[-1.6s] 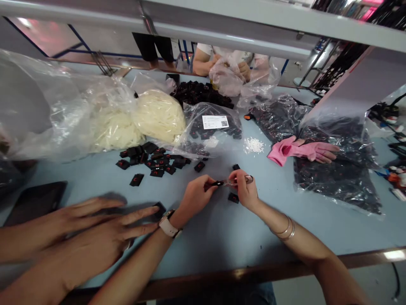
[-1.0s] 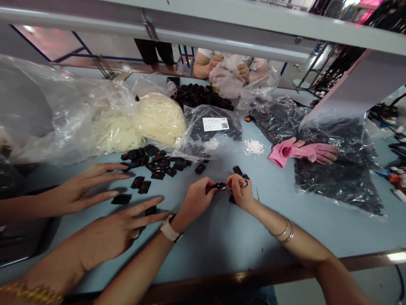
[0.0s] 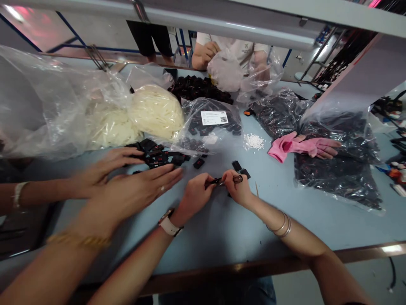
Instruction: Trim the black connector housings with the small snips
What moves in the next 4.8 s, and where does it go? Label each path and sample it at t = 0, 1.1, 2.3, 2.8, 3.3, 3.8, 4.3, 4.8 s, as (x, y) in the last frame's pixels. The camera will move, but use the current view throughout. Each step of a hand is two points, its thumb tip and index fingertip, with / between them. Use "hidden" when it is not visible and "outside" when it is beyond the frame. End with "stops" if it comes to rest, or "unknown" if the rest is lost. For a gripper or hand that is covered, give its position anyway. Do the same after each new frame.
small metal snips: (233, 180) (235, 180) (255, 166) (253, 157) (238, 173) (274, 153) (257, 150) (261, 147)
black connector housing: (214, 181) (216, 180) (214, 185) (193, 187) (167, 189) stops
black connector housing: (237, 165) (237, 165) (237, 165) (237, 165) (224, 172) (216, 178) stops
left hand: (214, 184)/(214, 185) (214, 184)/(213, 185) (215, 185)/(217, 181) (201, 174)/(204, 174) unknown
right hand: (227, 173)/(223, 182) (231, 171)/(225, 181) (250, 157)/(247, 162) (244, 155)/(247, 156) (227, 176)/(231, 176) (267, 147)/(262, 145) (253, 152)/(256, 155) (259, 148)/(262, 152)

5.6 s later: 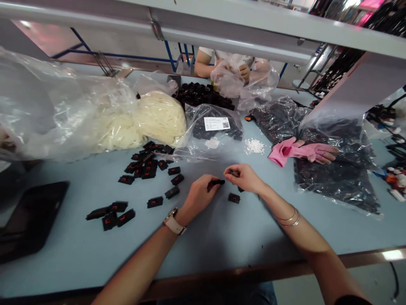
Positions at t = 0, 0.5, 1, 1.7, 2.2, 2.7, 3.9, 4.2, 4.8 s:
small metal snips: (233, 173) (228, 177) (227, 178) (225, 187) (236, 174) (230, 179) (226, 180) (225, 181) (223, 188)
left hand: (217, 184)/(220, 182) (203, 181)/(209, 184) (205, 180)/(209, 178) (216, 185)/(217, 184) stops
right hand: (226, 176)/(224, 179) (220, 179)/(219, 183) (219, 180)/(217, 182) (225, 186)/(218, 185) (233, 174)/(228, 174) (228, 180)/(220, 180) (225, 183)/(220, 176) (227, 185)/(219, 175) (222, 185)/(219, 183)

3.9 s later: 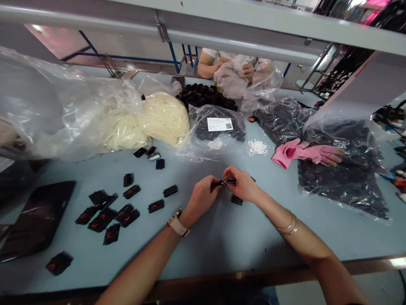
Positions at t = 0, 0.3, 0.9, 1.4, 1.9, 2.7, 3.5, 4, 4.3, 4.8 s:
small metal snips: (230, 181) (228, 183) (226, 190) (245, 173) (239, 178) (237, 180) (239, 178) (240, 178) (236, 179) (259, 164)
black connector housing: (217, 184) (217, 184) (216, 183) (219, 182) (220, 182) (219, 183) (221, 182) (219, 183) (219, 183) (202, 176)
left hand: (219, 186)/(219, 185) (219, 186)/(219, 186) (219, 185)/(219, 185) (219, 185)/(219, 185) (219, 185)/(219, 185) (218, 185)/(218, 185) (218, 185)/(219, 185) (219, 185)/(220, 185) (218, 185)/(219, 185) (203, 179)/(202, 173)
right hand: (228, 185)/(224, 177) (230, 186)/(222, 176) (225, 187)/(222, 184) (235, 169)/(228, 171) (237, 168)/(232, 180) (230, 172)/(228, 183) (236, 170)/(231, 180) (237, 169)/(232, 180) (231, 170)/(229, 182) (257, 152)/(250, 165)

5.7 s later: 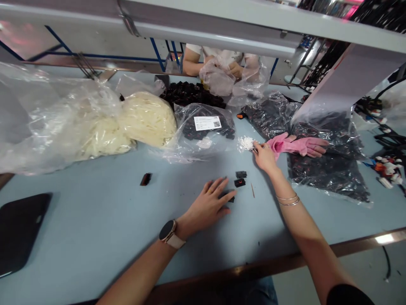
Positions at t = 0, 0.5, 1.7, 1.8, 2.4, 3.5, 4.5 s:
small metal snips: (255, 150) (256, 150) (250, 147) (251, 148) hidden (236, 174) (223, 181)
black connector housing: (230, 197) (216, 191) (217, 191) (216, 191) (217, 191) (208, 183) (208, 185)
handful of tiny white plastic pieces: hidden hidden (244, 146) (244, 146) hidden (221, 172) (221, 172)
left hand: (228, 209)/(236, 195) (217, 194)/(219, 188) (218, 194)/(220, 189) (218, 194)/(220, 189) (218, 194)/(221, 189) (209, 184)/(209, 183) (211, 188)/(212, 185)
right hand: (254, 151)/(254, 143) (252, 152)/(250, 152) (250, 142)/(249, 141) (251, 140)/(250, 141) (222, 173)/(220, 172) (239, 177)/(238, 180) (218, 184)/(211, 180)

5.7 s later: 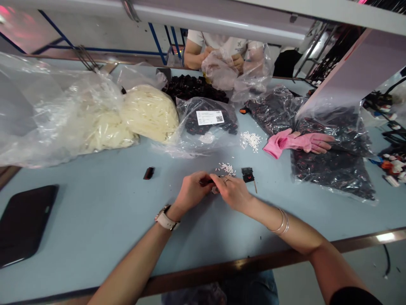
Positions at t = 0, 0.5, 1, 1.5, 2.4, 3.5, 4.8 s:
small metal snips: (219, 180) (228, 173) (223, 175) (219, 179) (220, 178) (222, 177) (225, 177)
right hand: (215, 186)/(210, 178) (227, 174)/(224, 174) (221, 176)/(218, 175) (222, 178)/(218, 179) (221, 180)/(216, 178) (219, 179)/(216, 179) (220, 177)/(213, 177)

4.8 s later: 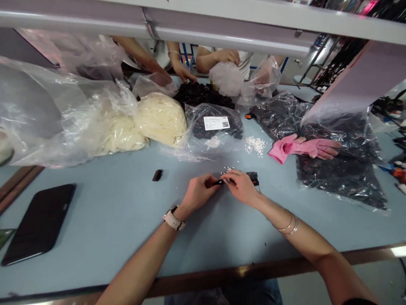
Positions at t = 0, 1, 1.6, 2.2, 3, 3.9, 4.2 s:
small metal snips: (230, 181) (238, 181) (232, 180) (237, 182) (233, 179) (242, 181) (242, 179)
black connector housing: (216, 183) (217, 183) (216, 183) (217, 183) (217, 183) (168, 176) (168, 176)
left hand: (219, 186)/(217, 186) (220, 185)/(216, 186) (218, 186)/(216, 187) (219, 186)/(217, 186) (219, 186)/(217, 187) (168, 166)/(155, 167) (154, 165)/(156, 167)
right hand: (225, 181)/(218, 180) (232, 175)/(228, 183) (227, 174)/(226, 183) (231, 175)/(228, 183) (227, 173)/(226, 183) (237, 174)/(230, 182) (238, 173)/(231, 181)

